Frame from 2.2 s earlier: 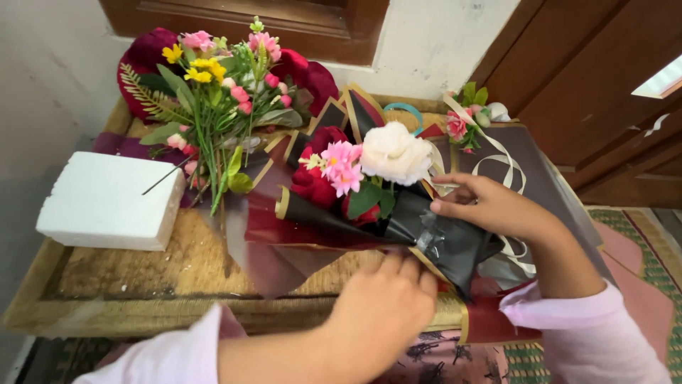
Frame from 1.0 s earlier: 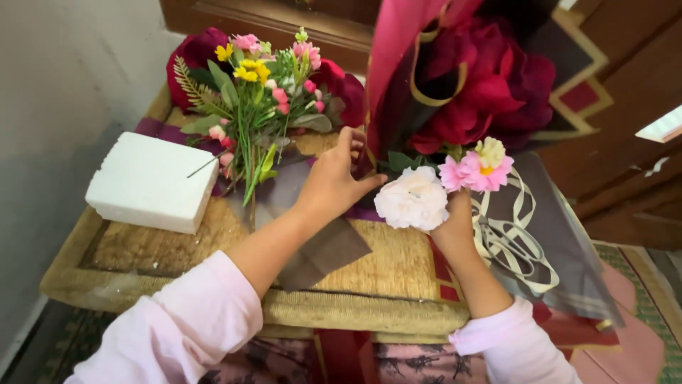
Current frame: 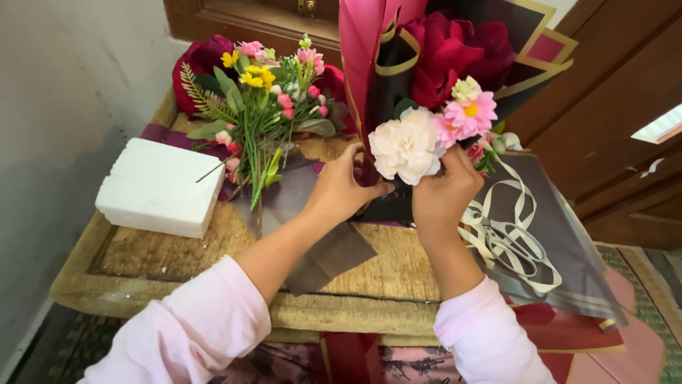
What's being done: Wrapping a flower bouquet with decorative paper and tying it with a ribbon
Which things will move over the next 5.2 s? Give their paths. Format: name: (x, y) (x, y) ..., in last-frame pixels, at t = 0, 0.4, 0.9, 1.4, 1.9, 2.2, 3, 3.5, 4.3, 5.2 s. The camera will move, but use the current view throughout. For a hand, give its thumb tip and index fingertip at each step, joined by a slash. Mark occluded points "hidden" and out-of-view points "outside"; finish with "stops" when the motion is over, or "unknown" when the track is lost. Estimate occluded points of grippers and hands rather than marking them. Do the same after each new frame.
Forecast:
wrapped flower bouquet: (426, 91) (434, 98) (427, 97) (438, 98) (403, 92) (409, 94) (408, 96) (420, 105) (407, 91) (409, 84)
white artificial rose: (406, 146) (440, 136) (390, 138) (395, 135) (366, 152) (366, 156) (483, 124) (476, 119) (466, 138) (443, 159)
left hand: (392, 191)/(370, 150) (391, 196)/(368, 153) (392, 199)/(370, 158) (392, 200)/(372, 163) (387, 182)/(366, 146) (386, 189)/(370, 151) (396, 194)/(372, 156) (397, 201)/(375, 156) (400, 183)/(368, 151) (392, 187)/(371, 176)
right hand: (408, 139)/(422, 141) (434, 139)/(441, 139) (419, 160)/(408, 152) (416, 160)/(418, 145) (410, 152)/(412, 145) (400, 154)/(407, 148) (437, 138)/(457, 142) (425, 142)/(434, 143) (410, 131)/(482, 135) (395, 162)/(396, 154)

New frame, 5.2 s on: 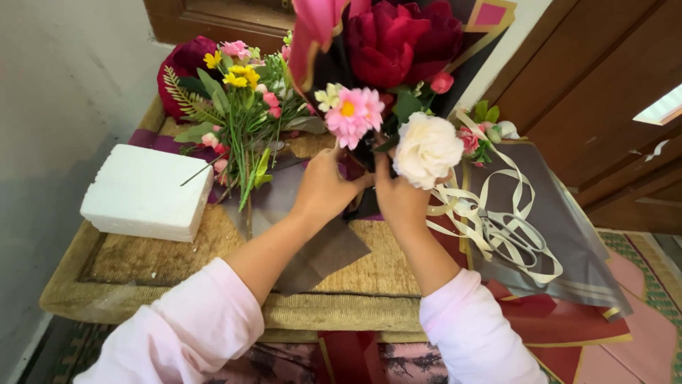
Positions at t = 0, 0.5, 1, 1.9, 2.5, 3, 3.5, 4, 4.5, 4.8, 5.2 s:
wrapped flower bouquet: (389, 75) (376, 80) (381, 83) (394, 92) (415, 94) (417, 96) (410, 95) (414, 94) (410, 94) (409, 94) (405, 91)
white artificial rose: (427, 149) (405, 143) (364, 140) (481, 109) (512, 117) (505, 114) (481, 115) (480, 112) (469, 111) (462, 112) (464, 113)
left hand: (377, 180)/(356, 170) (372, 174)/(351, 165) (378, 180)/(358, 164) (382, 185)/(364, 168) (387, 190)/(365, 159) (385, 191)/(357, 155) (386, 188)/(358, 150) stops
right hand: (380, 155)/(380, 147) (365, 154)/(379, 136) (389, 143)/(396, 134) (426, 125)/(456, 117) (438, 125)/(444, 127) (430, 132)/(438, 133) (415, 129)/(428, 136) (413, 134)/(424, 134) (406, 143)/(414, 141) (402, 147)/(409, 146) (405, 139)/(415, 142)

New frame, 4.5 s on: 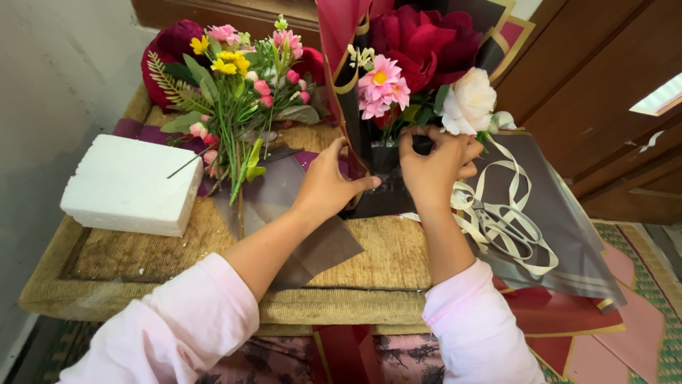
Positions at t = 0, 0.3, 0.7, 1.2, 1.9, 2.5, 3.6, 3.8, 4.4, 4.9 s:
wrapped flower bouquet: (407, 85) (406, 85) (402, 81) (388, 74) (395, 74) (389, 73) (390, 75) (391, 75) (392, 71) (385, 65)
white artificial rose: (468, 102) (460, 104) (462, 105) (444, 100) (444, 125) (437, 124) (435, 126) (434, 124) (434, 118) (431, 112)
left hand: (379, 185)/(353, 143) (378, 185)/(353, 144) (380, 182)/(354, 143) (361, 165)/(341, 142) (357, 152)/(338, 128) (359, 154)/(334, 130) (356, 149)/(334, 123) (355, 148)/(332, 123) (334, 110)/(281, 81) (331, 108)/(340, 96)
right hand: (402, 136)/(411, 134) (399, 140)/(406, 139) (402, 131)/(412, 135) (377, 160)/(404, 145) (371, 142)/(392, 145) (362, 148)/(380, 143) (362, 143)/(378, 142) (364, 140)/(378, 141) (371, 141)/(378, 142) (367, 137)/(377, 141)

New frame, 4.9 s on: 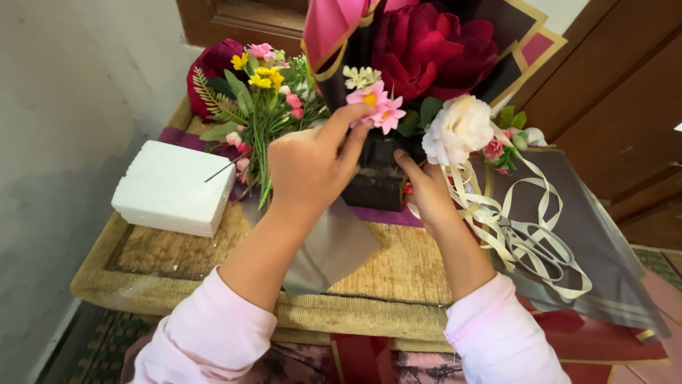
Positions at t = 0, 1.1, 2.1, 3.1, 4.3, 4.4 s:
white artificial rose: (458, 129) (454, 155) (461, 137) (463, 142) (457, 109) (456, 111)
left hand: (364, 122)/(373, 111) (361, 150)/(363, 151) (379, 155)/(376, 160) (388, 182)/(393, 184) (372, 155)/(389, 122) (369, 155)/(391, 121)
right hand: (394, 150)/(403, 156) (426, 157)/(469, 121) (407, 157)/(406, 152) (411, 149)/(417, 159) (412, 127)/(427, 117) (415, 122)/(423, 120)

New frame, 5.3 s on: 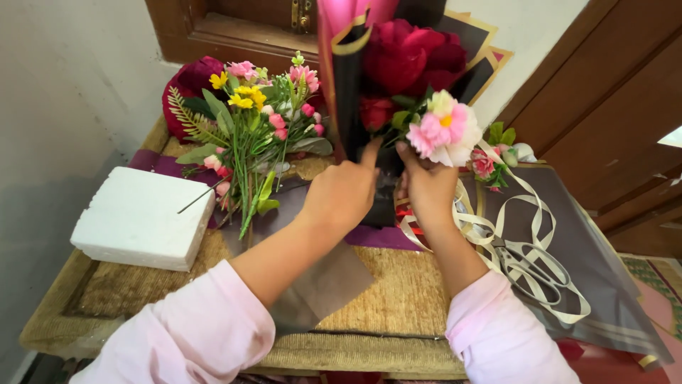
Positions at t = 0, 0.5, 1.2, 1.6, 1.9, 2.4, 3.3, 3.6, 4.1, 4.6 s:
wrapped flower bouquet: (396, 94) (386, 97) (388, 95) (386, 96) (390, 95) (392, 97) (376, 93) (383, 95) (379, 100) (416, 90)
white artificial rose: (458, 137) (454, 138) (457, 135) (455, 136) (457, 137) (454, 132) (437, 122) (443, 121) (439, 122) (461, 128)
left hand: (372, 172)/(371, 148) (359, 161)/(371, 138) (363, 162)/(378, 141) (367, 160)/(383, 131) (355, 156)/(368, 133) (367, 160)/(372, 174) (389, 164)/(389, 171) (383, 154)/(383, 166) (386, 164)/(383, 162) (380, 156)/(400, 128)
right hand: (403, 143)/(407, 166) (400, 146)/(399, 170) (400, 144)/(394, 171) (400, 149)/(396, 181) (403, 144)/(401, 175) (401, 155)/(402, 150) (378, 184)/(373, 163) (406, 174)/(388, 169) (381, 192)/(396, 166) (390, 173)/(415, 162)

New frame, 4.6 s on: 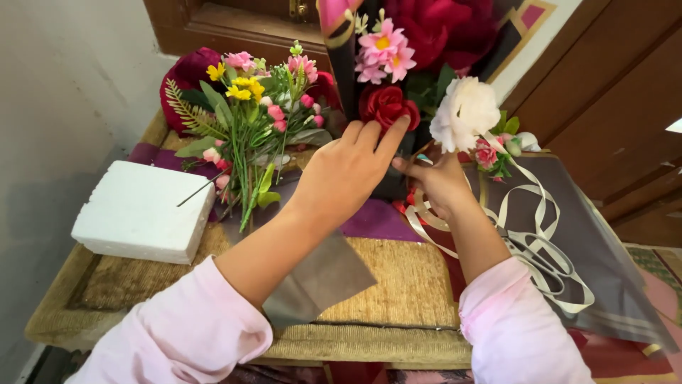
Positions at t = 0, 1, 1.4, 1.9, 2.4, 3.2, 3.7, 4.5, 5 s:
wrapped flower bouquet: (418, 75) (427, 57) (422, 53) (430, 51) (434, 56) (422, 62) (417, 59) (427, 59) (421, 60)
white artificial rose: (465, 113) (455, 109) (451, 103) (456, 98) (459, 98) (463, 98) (463, 104) (464, 97) (463, 110)
left hand: (382, 143)/(402, 114) (396, 128)/(398, 126) (415, 138)/(418, 128) (382, 135)/(399, 110) (374, 133)/(394, 110) (366, 135)/(387, 104) (367, 131)/(380, 107) (368, 128)/(393, 100) (365, 131)/(386, 98)
right hand: (393, 162)/(418, 149) (398, 144)/(427, 133) (416, 133)/(450, 121) (418, 134)/(423, 139) (411, 133)/(416, 123) (415, 139)/(406, 107) (411, 136)/(405, 108) (414, 135)/(400, 106) (412, 131)/(399, 102)

